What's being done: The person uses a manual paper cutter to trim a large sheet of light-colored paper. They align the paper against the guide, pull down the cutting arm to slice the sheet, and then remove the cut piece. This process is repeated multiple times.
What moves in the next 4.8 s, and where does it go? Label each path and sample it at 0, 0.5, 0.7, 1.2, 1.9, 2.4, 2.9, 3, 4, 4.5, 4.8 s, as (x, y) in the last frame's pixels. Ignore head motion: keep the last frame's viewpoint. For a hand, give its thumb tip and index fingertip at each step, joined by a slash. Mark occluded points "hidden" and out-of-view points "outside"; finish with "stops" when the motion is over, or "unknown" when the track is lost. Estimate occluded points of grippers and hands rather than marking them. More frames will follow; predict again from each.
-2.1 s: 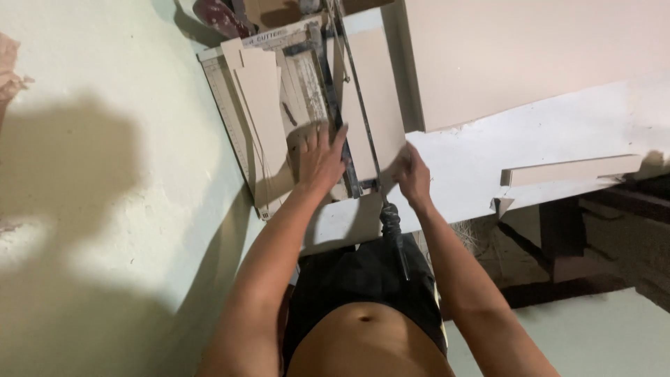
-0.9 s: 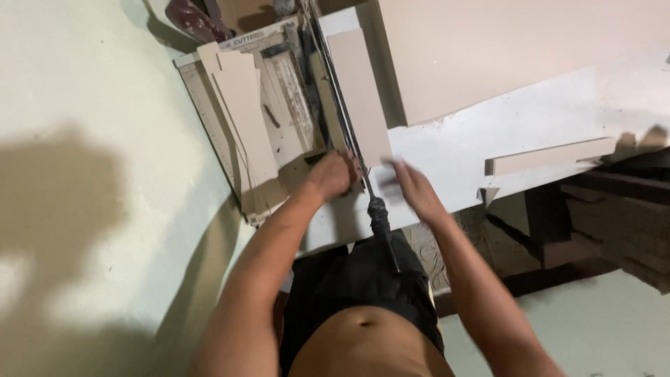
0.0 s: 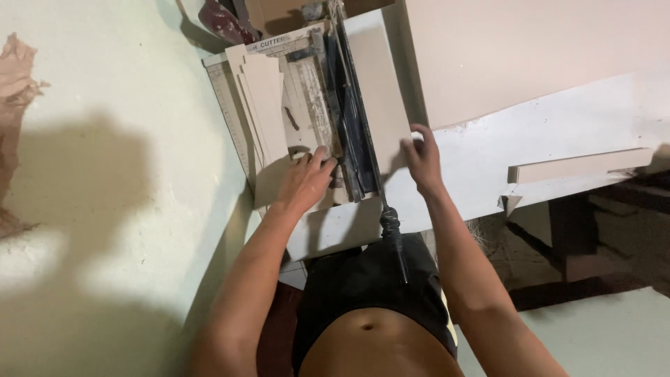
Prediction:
narrow beige paper sheet: (379, 97) (358, 108) (356, 112) (376, 108) (366, 105) (353, 111) (355, 115) (355, 112) (317, 153) (266, 122) (263, 119)
beige paper strip: hidden hidden hidden (356, 106) (271, 116) (271, 123) (271, 123) (271, 123) (271, 123) hidden hidden
left hand: (329, 178)/(330, 165) (362, 169)/(349, 121) (359, 166)/(348, 119) (361, 169)/(352, 123) (302, 181)/(317, 172) (352, 164)/(345, 128) (361, 173)/(349, 125) (360, 172)/(349, 124) (319, 184)/(324, 182) (285, 118)/(228, 108) (279, 121)/(237, 112)
right hand: (402, 143)/(410, 132) (384, 158)/(386, 140) (390, 165)/(400, 143) (381, 238)/(396, 202) (381, 147)/(392, 137) (372, 158)/(371, 146) (391, 203)/(401, 173) (370, 245)/(395, 201) (424, 223)/(418, 195) (464, 148)/(472, 142) (499, 88)/(498, 112)

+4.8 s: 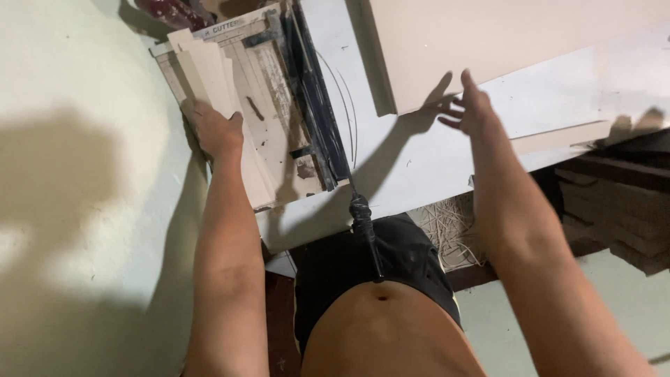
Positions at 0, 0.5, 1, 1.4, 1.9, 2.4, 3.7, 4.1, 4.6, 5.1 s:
narrow beige paper sheet: (222, 110) (218, 107) (215, 122) (215, 122) (215, 122) (215, 122) hidden hidden hidden hidden
large beige paper sheet: (497, 34) (497, 45) (497, 66) (483, 94) (461, 92) (458, 95) (471, 86) (459, 91) stops
beige paper strip: hidden hidden hidden hidden hidden hidden hidden hidden (318, 96) (278, 118)
left hand: (240, 112)/(193, 103) (260, 115)/(207, 92) (277, 153)/(257, 132) (305, 182)/(298, 162) (324, 160)/(310, 124) (326, 155)/(310, 100) (271, 169)/(283, 154) (325, 155)/(309, 102) (324, 151)/(312, 100) (328, 184)/(327, 182)
right hand: (462, 69)/(464, 92) (462, 79)/(463, 96) (472, 105)/(475, 119) (422, 171)/(428, 178) (384, 156)/(385, 162) (371, 165)/(372, 172) (413, 160)/(418, 163) (395, 153)/(395, 164) (352, 214)/(365, 186) (370, 207)/(374, 182)

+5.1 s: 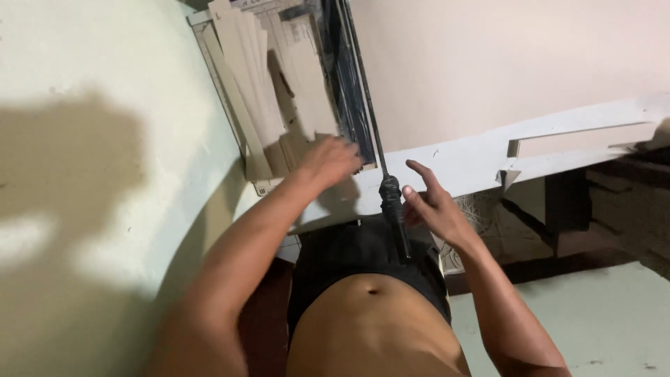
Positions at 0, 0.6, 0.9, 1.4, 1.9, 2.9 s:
beige paper strip: (312, 94) (260, 93) (253, 88) (256, 85) (256, 85) hidden
left hand: (356, 166)/(355, 164) (287, 103)/(234, 77) (274, 103)/(240, 86) (346, 107)/(328, 57) (352, 124)/(342, 70) (321, 126)/(317, 110)
right hand: (404, 186)/(407, 163) (462, 123)/(475, 136) (454, 141)/(458, 144) (436, 126)/(434, 128) (369, 208)/(392, 167) (453, 146)/(458, 146)

